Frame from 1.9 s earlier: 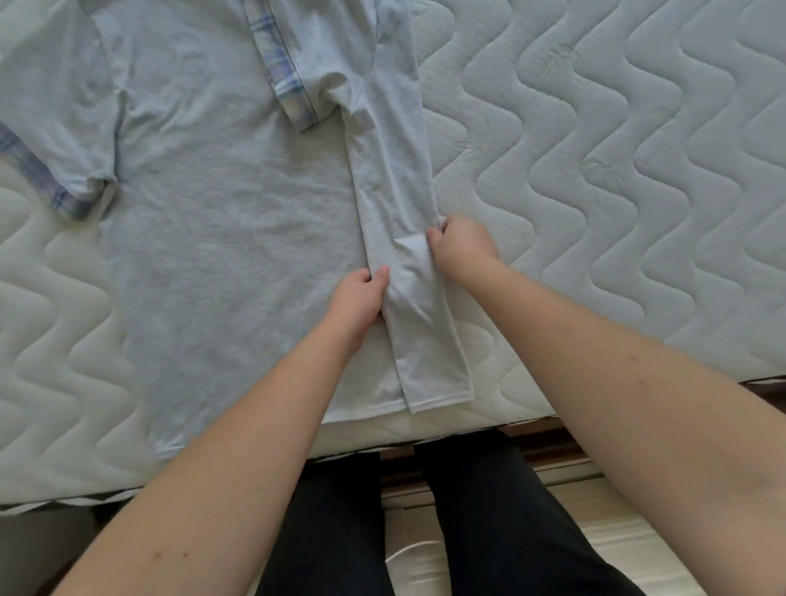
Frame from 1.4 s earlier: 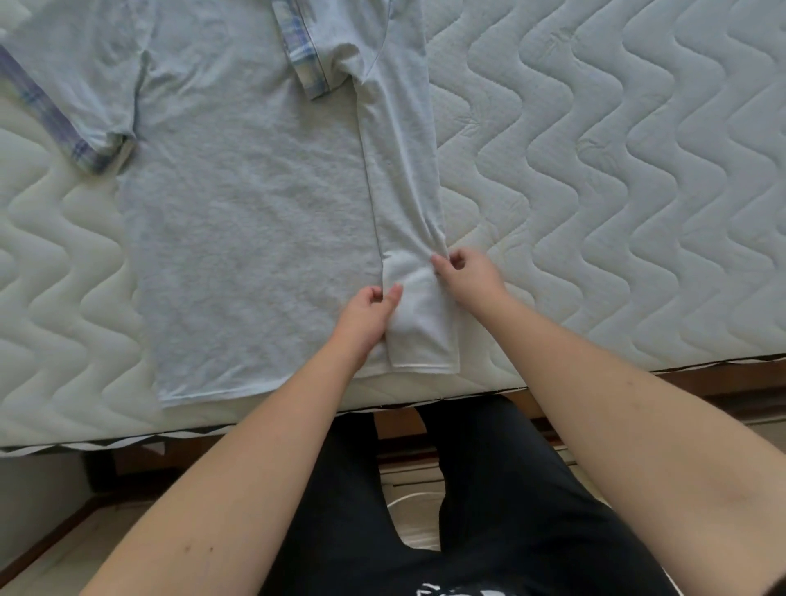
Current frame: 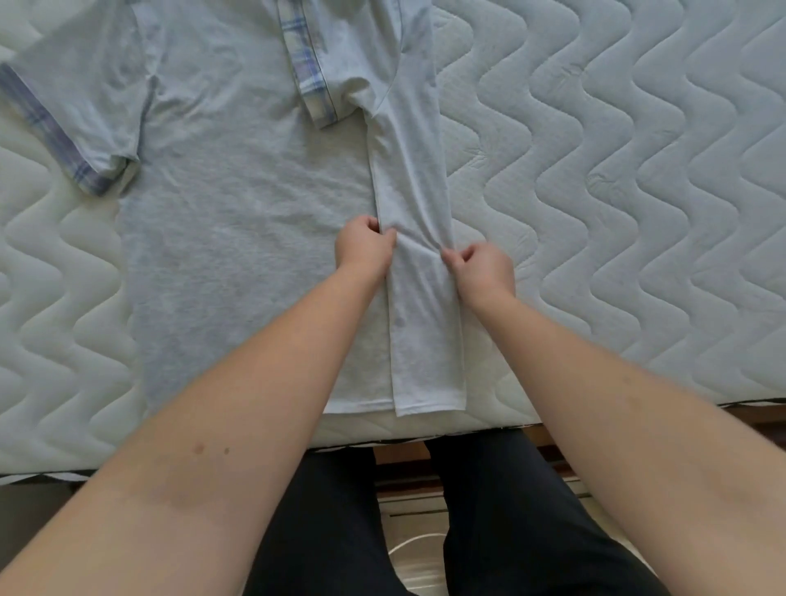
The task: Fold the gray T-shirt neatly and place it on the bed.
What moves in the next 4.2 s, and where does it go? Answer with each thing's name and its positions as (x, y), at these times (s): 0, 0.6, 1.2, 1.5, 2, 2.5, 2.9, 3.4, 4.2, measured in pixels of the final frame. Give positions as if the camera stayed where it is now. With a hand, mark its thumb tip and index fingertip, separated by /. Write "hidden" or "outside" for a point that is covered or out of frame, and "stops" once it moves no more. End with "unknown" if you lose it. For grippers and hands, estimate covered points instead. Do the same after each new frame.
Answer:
left hand: (392, 230)/(387, 234) (393, 126)/(411, 143) (397, 129)/(438, 166) (403, 178)/(441, 204) (409, 286)/(435, 298) (416, 390)/(401, 382) (382, 322)/(371, 327) (394, 165)/(392, 115) (339, 1)/outside
right hand: (445, 250)/(456, 266) (435, 148)/(442, 154) (463, 131)/(443, 156) (462, 178)/(451, 204) (439, 291)/(453, 305) (434, 395)/(452, 365) (447, 306)/(470, 317) (424, 165)/(425, 124) outside

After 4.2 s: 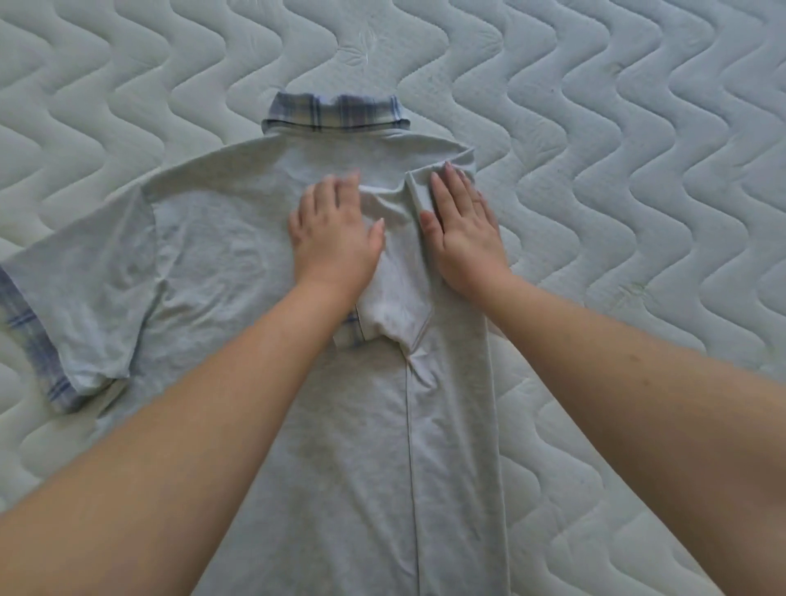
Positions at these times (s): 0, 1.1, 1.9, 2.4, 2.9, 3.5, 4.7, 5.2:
gray T-shirt with plaid trim: (322, 387) (319, 370) (318, 377) (318, 369) stops
left hand: (378, 218)/(353, 176) (441, 318)/(444, 303) (395, 338)/(379, 296) (431, 283)/(418, 238) (429, 296)/(415, 250) (432, 287)/(421, 237) (161, 319)/(143, 281) (81, 285)/(76, 260)
right hand: (428, 209)/(438, 172) (443, 210)/(451, 168) (447, 204)/(451, 163) (452, 205)/(460, 163) (433, 212)/(441, 171) (459, 216)/(471, 171) (190, 239)/(181, 187) (200, 218)/(211, 172)

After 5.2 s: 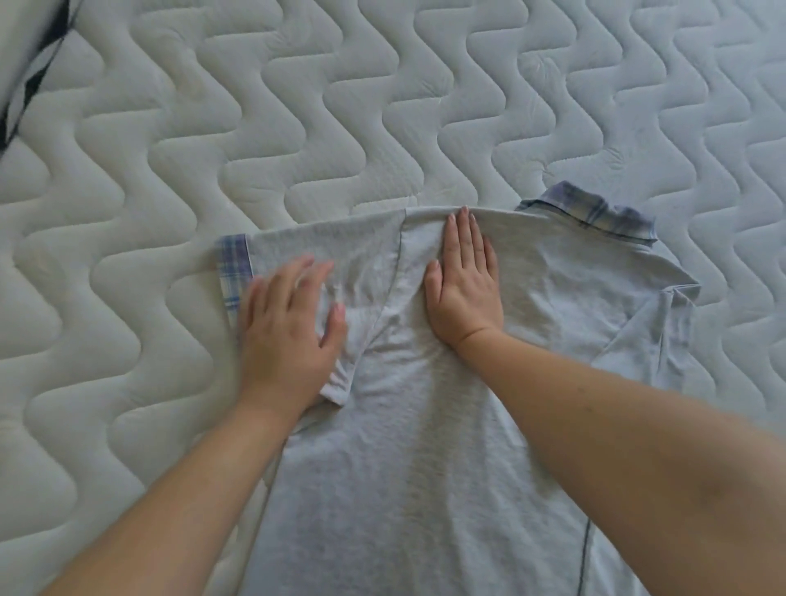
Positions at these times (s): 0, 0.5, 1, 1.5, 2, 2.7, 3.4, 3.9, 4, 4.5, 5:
gray T-shirt with plaid trim: (491, 449) (488, 448) (534, 453) (518, 451) (510, 448) (512, 449) (514, 450) (513, 448) (506, 451) (536, 499) (541, 518)
left hand: (336, 300)/(321, 265) (329, 269)/(309, 261) (608, 321)/(598, 307) (442, 266)/(457, 246) (461, 229)/(456, 212) (461, 214)/(449, 216) (433, 261)/(420, 248) (385, 545)/(338, 487) (389, 581)/(341, 533) outside outside
right hand: (437, 259)/(455, 216) (440, 261)/(452, 217) (524, 256)/(512, 241) (508, 286)/(513, 297) (511, 285)/(514, 298) (513, 296)/(516, 306) (519, 287)/(518, 306) (577, 351)/(588, 341) (595, 334)/(603, 323) (421, 484)/(424, 503) (446, 509)/(454, 505)

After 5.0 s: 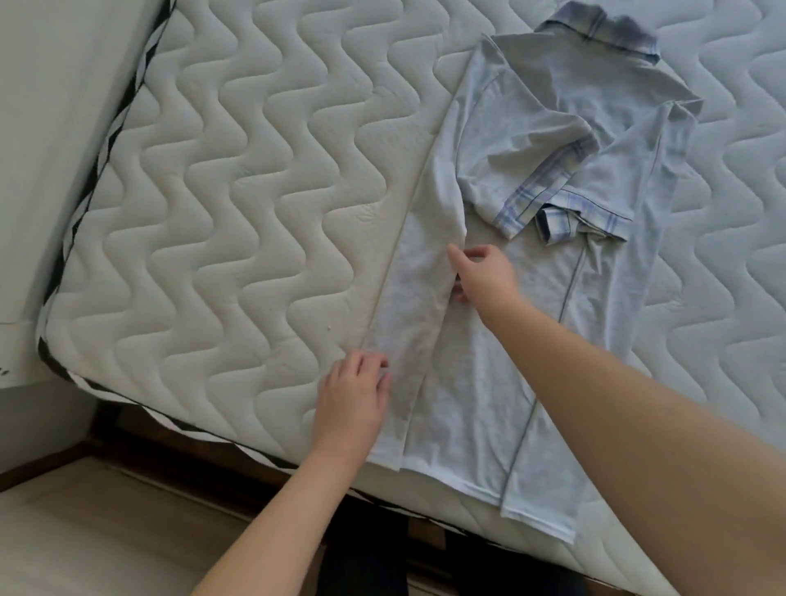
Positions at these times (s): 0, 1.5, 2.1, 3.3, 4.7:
gray T-shirt with plaid trim: (522, 258) (527, 256) (532, 233) (533, 249) (536, 245)
left hand: (388, 374)/(384, 368) (399, 323)/(395, 314) (445, 209)/(444, 217) (478, 183)/(465, 140) (469, 193)/(469, 153)
right hand: (449, 246)/(458, 259) (492, 302)/(480, 320) (533, 154)/(540, 152) (573, 118)/(586, 114) (465, 39)/(482, 55)

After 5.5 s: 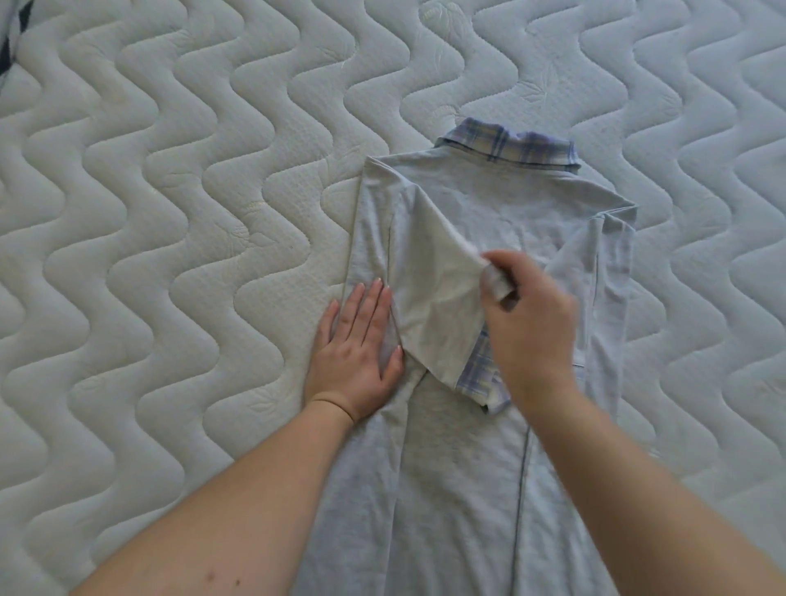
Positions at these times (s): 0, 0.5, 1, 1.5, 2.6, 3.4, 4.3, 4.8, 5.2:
gray T-shirt with plaid trim: (476, 399) (473, 396) (472, 396) (478, 402) (468, 383) (467, 396) stops
left hand: (396, 345)/(379, 289) (387, 340)/(373, 292) (382, 338)/(378, 295) (385, 335)/(381, 288) (380, 340)/(395, 297) (390, 344)/(382, 290) (391, 348)/(380, 290) stops
right hand: (486, 289)/(484, 262) (406, 365)/(406, 312) (391, 244)/(386, 215) (408, 185)/(404, 182) (472, 392)/(447, 351) (417, 314)/(432, 267) (387, 239)/(399, 192) (563, 258)/(600, 224) (559, 261)/(597, 226)

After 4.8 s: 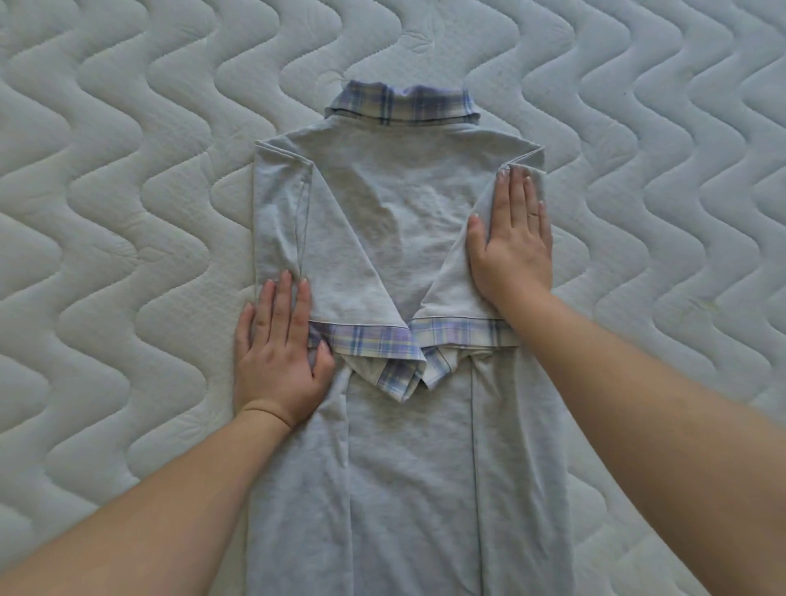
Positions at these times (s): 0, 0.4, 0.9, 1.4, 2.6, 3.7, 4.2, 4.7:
gray T-shirt with plaid trim: (408, 375) (408, 375) (416, 377) (413, 377) (414, 409) (415, 421) outside hidden
left hand: (320, 341)/(299, 281) (321, 344)/(299, 286) (274, 153)/(275, 131) (272, 155)/(256, 151) (391, 446)/(370, 384) outside outside unknown
right hand: (480, 214)/(511, 172) (478, 218)/(510, 175) (478, 219)/(507, 176) (478, 222)/(507, 178) (477, 426)/(499, 372) outside outside unknown

